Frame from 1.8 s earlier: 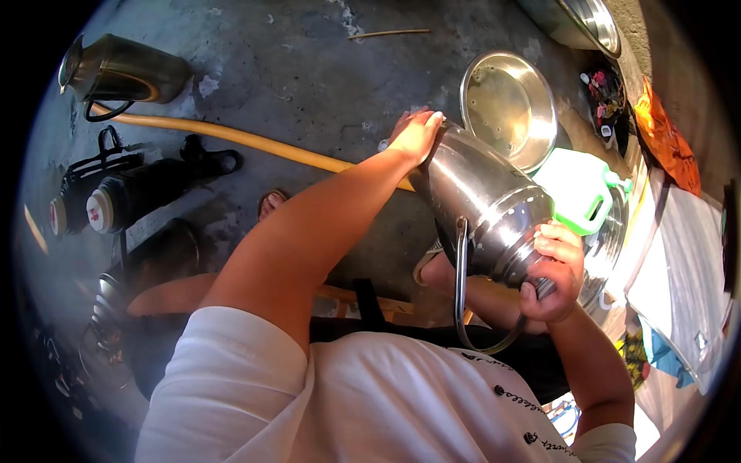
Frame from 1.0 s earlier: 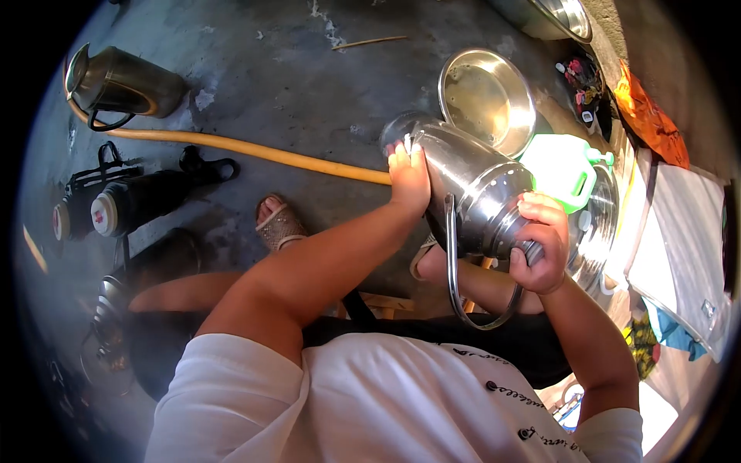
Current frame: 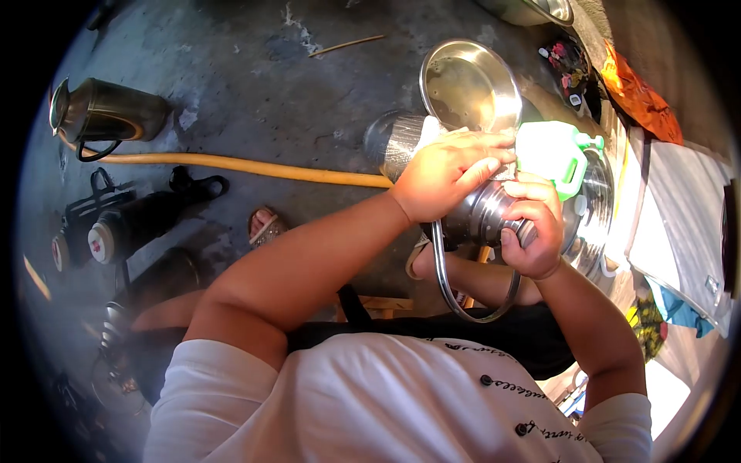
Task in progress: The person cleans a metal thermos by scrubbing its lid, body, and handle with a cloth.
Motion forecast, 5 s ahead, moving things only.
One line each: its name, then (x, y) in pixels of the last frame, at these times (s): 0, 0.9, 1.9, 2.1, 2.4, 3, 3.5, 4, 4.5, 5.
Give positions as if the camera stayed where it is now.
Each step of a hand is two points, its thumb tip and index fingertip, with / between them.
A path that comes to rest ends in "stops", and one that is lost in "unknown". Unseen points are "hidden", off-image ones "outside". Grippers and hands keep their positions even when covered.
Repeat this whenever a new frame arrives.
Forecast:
shiny steel thermos with loop handle: (463, 199) (441, 161) (465, 161) (465, 161) (465, 161) (451, 157) (447, 136) (448, 142) stops
grey mesh scrubbing cloth: (411, 141) (363, 225) (429, 256) (444, 233) (471, 228) (506, 258) (396, 213) (365, 187) (355, 179) (358, 186)
left hand: (495, 166)/(507, 155) (356, 193)/(365, 188) (427, 236)/(432, 217) (434, 237)/(432, 213) (453, 245)/(466, 213) (418, 223)/(421, 205) (370, 210)/(347, 168) (367, 218)/(364, 176) (371, 223)/(379, 191) (367, 223)/(382, 204)
right hand: (506, 227)/(511, 212) (494, 112)/(488, 98) (433, 264)/(429, 236) (460, 237)/(448, 234) (493, 212)/(476, 212) (536, 228)/(526, 209) (397, 185)/(390, 174) (366, 152)/(357, 145) (360, 140)/(351, 148) (356, 152)/(341, 159)

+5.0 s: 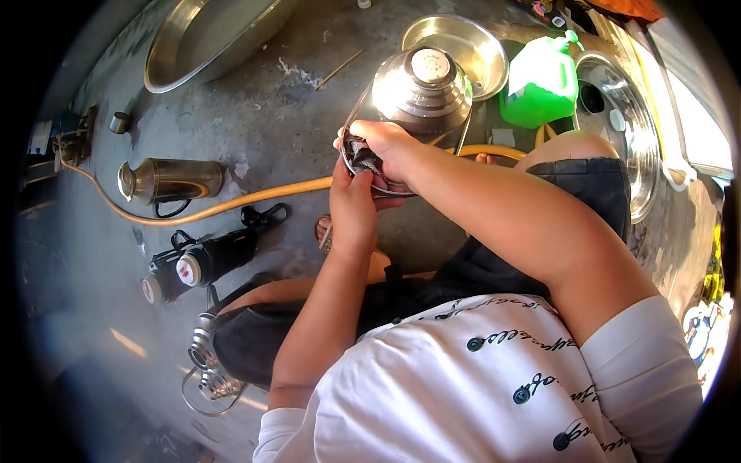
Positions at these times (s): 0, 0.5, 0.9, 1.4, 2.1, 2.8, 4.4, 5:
grey mesh scrubbing cloth: (361, 154) (355, 151) (368, 174) (355, 161) (344, 147) (343, 149) (325, 145) (336, 146)
left hand: (367, 171)/(376, 156) (370, 173)/(377, 157) (369, 177)/(375, 170) (371, 178)/(374, 166) (365, 179)/(365, 162) stops
right hand: (348, 131)/(340, 140) (351, 118)/(341, 128) (340, 155)/(340, 164) (347, 137)/(339, 146) (336, 132)/(330, 135) (337, 135)/(328, 137) (337, 119)/(329, 120) (330, 152)/(324, 140)

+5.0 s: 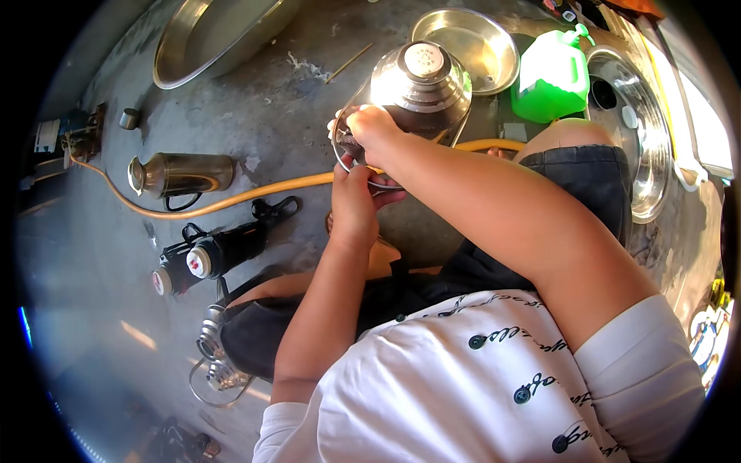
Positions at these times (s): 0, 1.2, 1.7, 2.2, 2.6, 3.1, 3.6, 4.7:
shiny steel thermos with loop handle: (419, 93) (398, 121) (387, 111) (366, 120) (375, 126) (362, 126) (357, 122) (421, 101)
grey mesh scrubbing cloth: (346, 139) (317, 97) (357, 85) (366, 70) (392, 64) (393, 54) (335, 23) (375, 80)
left hand: (367, 169)/(372, 155) (365, 164)/(364, 152) (338, 142)/(350, 140) (322, 130)/(328, 125) (326, 126)/(334, 116) (417, 115)/(397, 94) (415, 83)/(413, 79) (376, 91)/(382, 84)
right hand: (340, 145)/(334, 133) (313, 85)/(300, 75) (368, 82)/(366, 88) (376, 70)/(371, 76) (400, 63)/(388, 65) (388, 38)/(385, 40) outside (427, 111)/(456, 66)

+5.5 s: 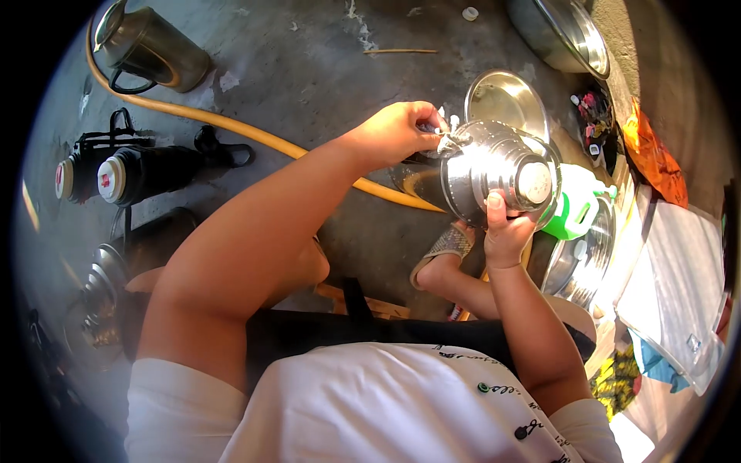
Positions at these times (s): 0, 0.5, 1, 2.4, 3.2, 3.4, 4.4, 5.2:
shiny steel thermos with loop handle: (484, 171) (485, 169) (486, 167) (498, 179) (513, 192) (516, 193) (539, 222) (523, 189)
grey mesh scrubbing cloth: (446, 125) (491, 112) (435, 141) (463, 152) (518, 120) (505, 132) (527, 244) (518, 149)
left hand: (439, 139)/(445, 136) (482, 112)/(485, 114) (436, 139)/(438, 134) (472, 177)/(470, 153) (514, 152)/(511, 127) (510, 169)/(506, 134) (530, 262)/(533, 226) (524, 197)/(529, 136)
right hand: (491, 194)/(532, 174) (487, 200)/(535, 175) (484, 194)/(531, 166) (504, 191)/(542, 163) (545, 202)/(548, 172) (545, 203)/(549, 173) (533, 250)/(530, 238) (523, 149)/(507, 142)

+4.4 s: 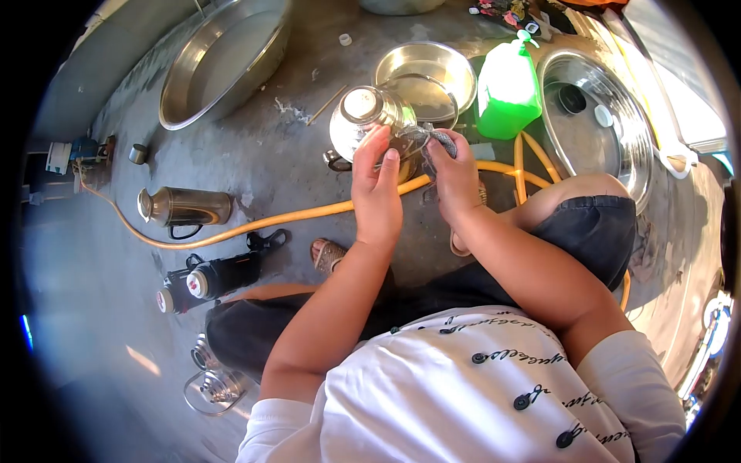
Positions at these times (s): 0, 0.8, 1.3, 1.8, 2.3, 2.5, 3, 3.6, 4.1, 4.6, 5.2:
shiny steel thermos with loop handle: (370, 125) (379, 116) (372, 119) (367, 119) (371, 127) (372, 128) (368, 113) (365, 116) (369, 122) (366, 129) (353, 139)
grey mesh scrubbing cloth: (426, 142) (400, 94) (396, 87) (433, 159) (408, 186) (425, 181) (427, 93) (452, 96) (453, 166) (417, 185) (420, 156)
left hand: (392, 150)/(384, 130) (385, 120)/(345, 91) (379, 125)/(341, 92) (378, 126)/(340, 93) (379, 129)/(345, 95) (380, 129)/(345, 96) (381, 121)/(344, 91) (380, 121)/(343, 91) (378, 123)/(345, 90) (374, 133)/(342, 100) (393, 178)/(388, 164)
right hand: (429, 141)/(430, 136) (398, 90)/(391, 97) (400, 86)/(398, 82) (430, 133)/(434, 139) (407, 160)/(399, 165) (426, 154)/(425, 164) (421, 94)/(424, 89) (420, 86)/(427, 80) (444, 139)/(439, 146) (422, 159)/(416, 161) (424, 101)/(410, 108)

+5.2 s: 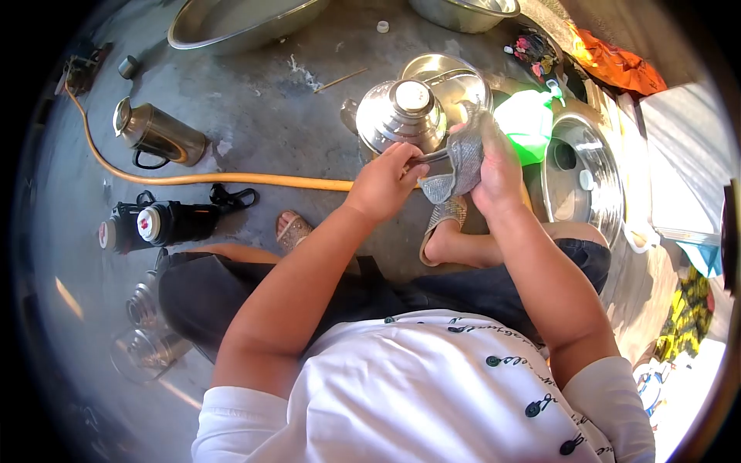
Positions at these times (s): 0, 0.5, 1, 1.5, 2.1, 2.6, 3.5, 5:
shiny steel thermos with loop handle: (399, 119) (390, 120) (392, 115) (371, 117) (372, 118) (367, 121) (373, 120) (380, 116)
grey mesh scrubbing cloth: (460, 160) (409, 176) (470, 111) (455, 146) (445, 140) (442, 193) (432, 192) (446, 153)
left hand: (422, 170)/(419, 156) (401, 165)/(398, 155) (405, 159)/(395, 151) (424, 195)/(408, 183) (434, 203)/(414, 202) (416, 205)/(410, 206) (354, 150)/(362, 156) (346, 142)/(357, 154)
right hand: (485, 115)/(466, 114) (421, 130)/(414, 131) (477, 79)/(454, 76) (451, 117)/(443, 126) (429, 118)/(431, 118) (448, 161)/(438, 166) (458, 154)/(440, 163) (444, 109)/(435, 121)

